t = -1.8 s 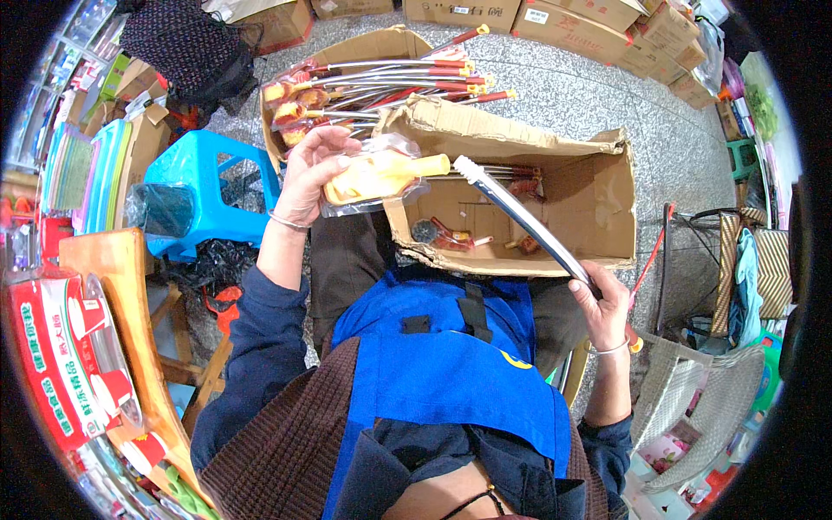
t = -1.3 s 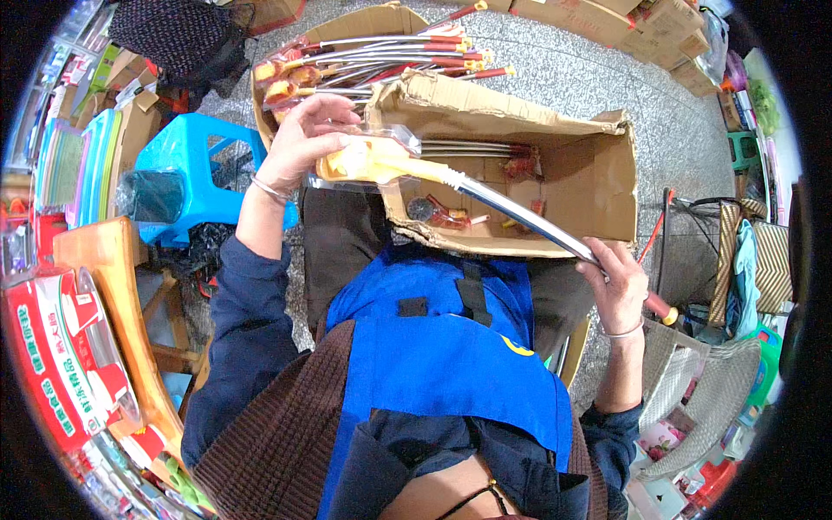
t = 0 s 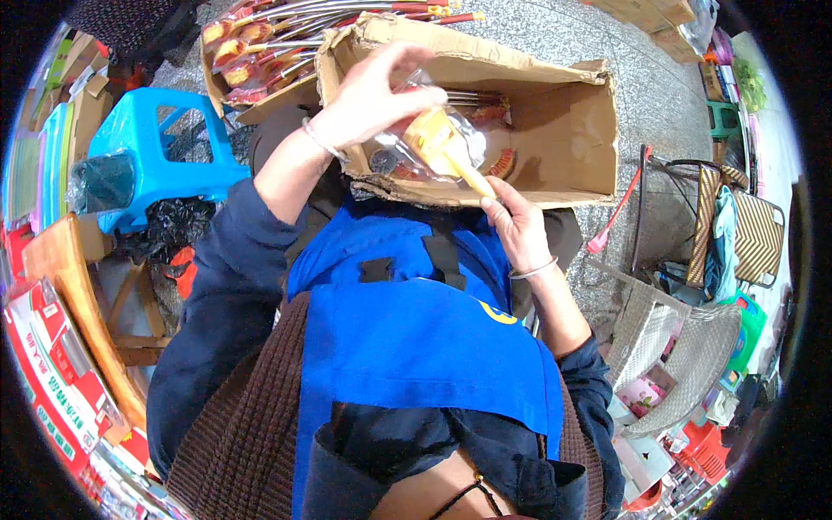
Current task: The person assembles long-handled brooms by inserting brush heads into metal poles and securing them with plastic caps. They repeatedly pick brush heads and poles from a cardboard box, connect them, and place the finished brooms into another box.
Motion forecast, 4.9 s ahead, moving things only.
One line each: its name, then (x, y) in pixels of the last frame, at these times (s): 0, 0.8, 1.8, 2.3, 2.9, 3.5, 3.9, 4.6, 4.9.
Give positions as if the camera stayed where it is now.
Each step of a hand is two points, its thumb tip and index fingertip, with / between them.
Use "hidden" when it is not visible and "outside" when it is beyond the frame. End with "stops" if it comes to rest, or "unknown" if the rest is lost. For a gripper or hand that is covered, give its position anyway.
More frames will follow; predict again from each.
yellow brush head in plastic wrap: (439, 140) (417, 72) (374, 50) (381, 45) (357, 28) (347, 20) (329, 18) (338, 11) (319, 19)
metal pole with red grip: (507, 221) (484, 164) (465, 186) (470, 197) (471, 185) (468, 182) (473, 170) (465, 182) (476, 163)
left hand: (432, 98)/(428, 59) (462, 132)/(475, 134) (423, 103)/(430, 101) (421, 102)/(429, 98) (409, 82)/(419, 80) (390, 69)/(401, 65) (381, 64)/(388, 60) (378, 57)/(392, 55) (367, 54)/(377, 52)
right hand: (481, 203)/(484, 181) (467, 157)/(475, 129) (471, 230)/(482, 210) (481, 222)/(470, 217) (496, 220)/(479, 223) (493, 235)/(488, 226) (499, 236)/(508, 223) (499, 246)/(489, 250) (506, 236)/(522, 217)

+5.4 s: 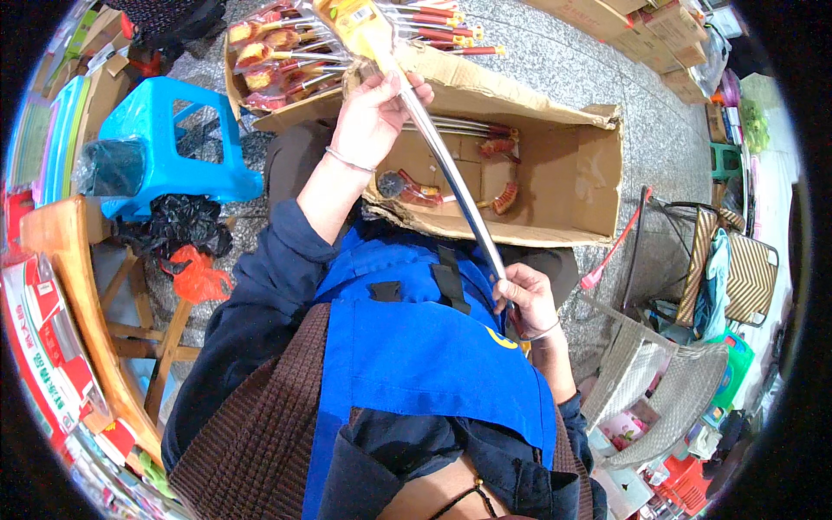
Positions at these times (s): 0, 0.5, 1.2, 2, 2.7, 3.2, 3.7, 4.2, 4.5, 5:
yellow brush head in plastic wrap: (358, 26) (343, 61) (348, 41) outside outside hidden hidden hidden hidden hidden
metal pole with red grip: (472, 212) (486, 209) (462, 223) (563, 108) outside hidden hidden hidden hidden hidden
left hand: (387, 75)/(405, 72) (389, 70)/(406, 76) (405, 75)/(416, 78) (487, 113)/(483, 103) (452, 111)/(447, 105) (444, 76)/(444, 70) (429, 72)/(431, 61) (426, 72)/(426, 64) (425, 71)/(427, 63) (432, 68)/(433, 61)
right hand: (497, 283)/(497, 279) (518, 267)/(533, 259) (495, 290)/(482, 292) (584, 197)/(575, 202) outside (493, 139)/(487, 131) (470, 179)/(473, 174) (451, 168)/(453, 164) (447, 166)/(446, 163) (446, 174)/(442, 172)

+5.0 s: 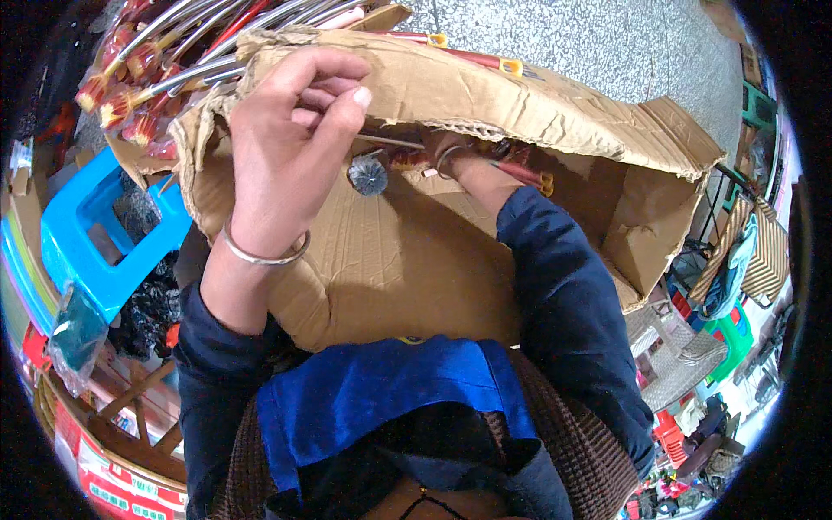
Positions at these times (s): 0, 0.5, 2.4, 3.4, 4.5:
metal pole with red grip: (422, 147) (449, 210) hidden (509, 246) (480, 204)
metal pole with red grip: hidden (436, 199) (329, 132) (318, 64) (348, 244)
red brush head in plastic wrap: hidden hidden hidden (489, 214) (451, 212)
left hand: (360, 97)/(361, 72) (385, 105)/(403, 91) (395, 116)/(366, 123) (373, 58)/(367, 69) (444, 195)/(486, 156)
right hand: (433, 147)/(428, 139) (479, 182)/(462, 178) (404, 169)/(416, 145) (527, 255)/(518, 224) (516, 279)/(489, 238)

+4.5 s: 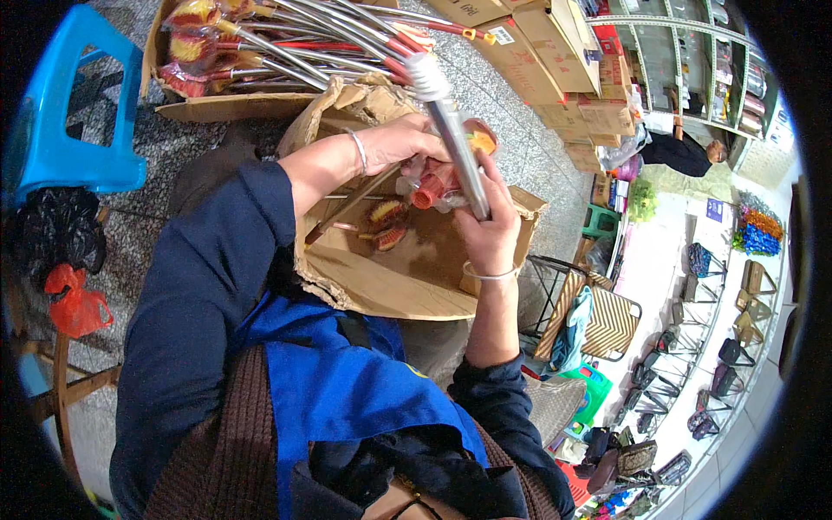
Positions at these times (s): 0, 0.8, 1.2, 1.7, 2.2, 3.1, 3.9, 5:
metal pole with red grip: (462, 162) (468, 279) (460, 287) (464, 290) (465, 289) (452, 294) (453, 293) (460, 279)
metal pole with red grip: (364, 190) (421, 124) (421, 120) (425, 119) (426, 118) (428, 119) (429, 118) (421, 111)
red brush head in plastic wrap: (445, 169) (435, 124) (436, 117) (440, 116) (442, 116) (443, 122) (448, 125) (438, 105)
left hand: (455, 153)/(456, 157) (442, 135)/(426, 115) (441, 128)/(425, 114) (443, 135)/(432, 103) (445, 137)/(435, 99) (443, 137)/(432, 96) (447, 140)/(442, 99) (435, 122)/(421, 88)
right hand: (462, 207)/(467, 169) (463, 307)/(456, 306) (455, 314)/(451, 314) (471, 304)/(463, 304) (463, 304)/(466, 298) (442, 306)/(457, 288) (440, 307)/(454, 289) (458, 296)/(463, 283)

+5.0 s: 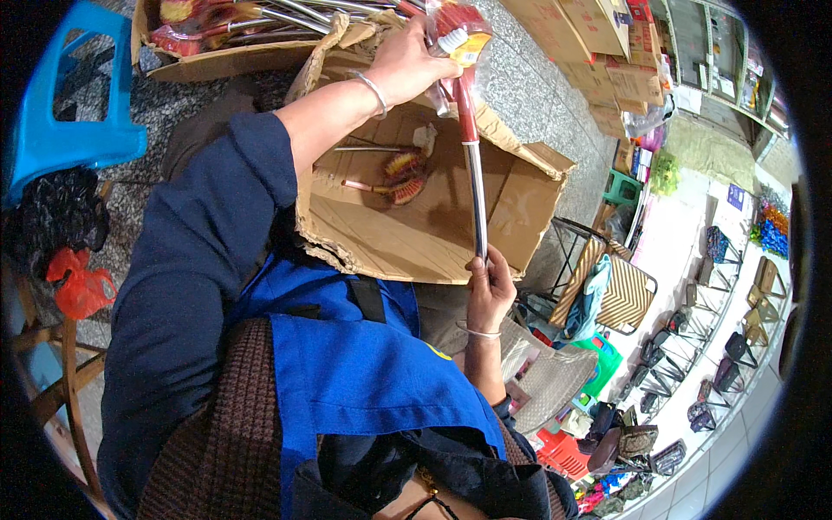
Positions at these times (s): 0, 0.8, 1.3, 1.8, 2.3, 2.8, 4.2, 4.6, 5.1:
metal pole with red grip: (480, 240) (486, 241) (468, 258) (481, 259) (474, 257) (465, 265) (482, 281) (491, 262) (510, 238)
metal pole with red grip: (439, 55) (450, 62) (452, 68) (385, 118) (383, 121) (381, 116) (397, 127) (401, 115) (401, 128)
red brush head in plastic wrap: (459, 49) (470, 64) (473, 73) (524, 96) (504, 89) (471, 99) (495, 110) (497, 82) (491, 119)
left hand: (456, 67)/(440, 31) (466, 82)/(455, 42) (476, 96)/(458, 48) (494, 80)/(475, 70) (497, 75)/(481, 58) (477, 91)/(474, 65) (484, 104)/(511, 60) (475, 73)/(488, 28) (480, 107)/(504, 70)
right hand: (477, 259)/(483, 246) (476, 249)/(493, 241) (466, 247)/(467, 230) (504, 247)/(480, 220) (497, 244)/(466, 226) (481, 250)/(453, 236) (504, 279)/(466, 279) (483, 274)/(489, 272) (490, 210)/(485, 195)

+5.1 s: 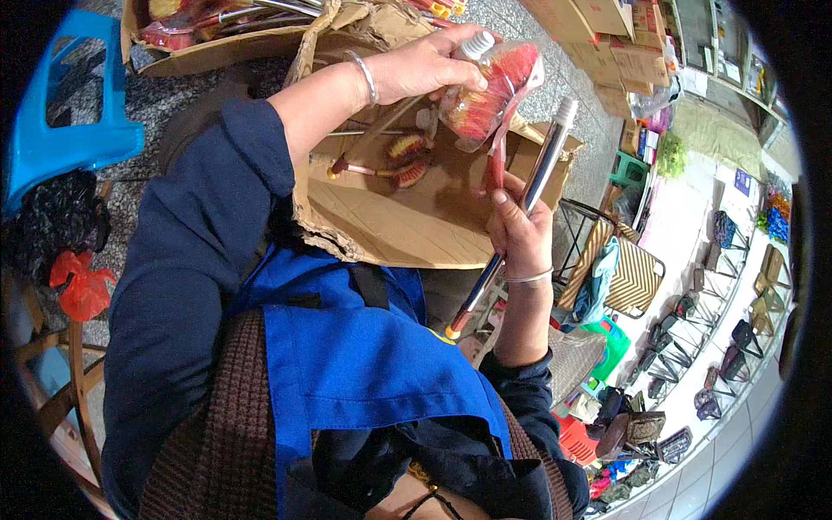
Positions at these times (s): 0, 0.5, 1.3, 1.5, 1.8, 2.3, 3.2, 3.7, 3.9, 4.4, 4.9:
metal pole with red grip: (517, 221) (501, 215) (467, 172) (465, 151) (465, 151) (465, 151) (380, 131) (384, 75) stops
metal pole with red grip: (400, 109) (455, 21) (424, 34) (415, 39) (398, 37) (395, 41) (394, 46) (431, 144) (399, 119) (436, 136) (444, 123)
red brush head in plastic wrap: (494, 97) (453, 198) hidden hidden hidden hidden hidden hidden hidden hidden hidden
red brush head in plastic wrap: hidden hidden hidden hidden hidden hidden hidden (450, 150) (461, 153) (461, 147) (467, 132)
left hand: (482, 84)/(506, 46) (480, 40)/(470, 13) (452, 49)/(449, 43) (443, 56)/(442, 47) (435, 55)/(438, 49) (434, 60)/(433, 52) (428, 68)/(431, 56) (429, 161)/(472, 131) (436, 160)/(466, 127) (450, 168)/(462, 127) (456, 154)/(462, 108)
right hand: (496, 192)/(490, 176) (492, 222)/(501, 217) (408, 167)/(409, 169) (389, 159)/(389, 161) (370, 167)/(376, 159) (348, 171)/(352, 166) (365, 127)/(365, 133) (451, 135)/(433, 145) (480, 136)/(450, 147) (389, 162)/(398, 163) (367, 163)/(374, 161)

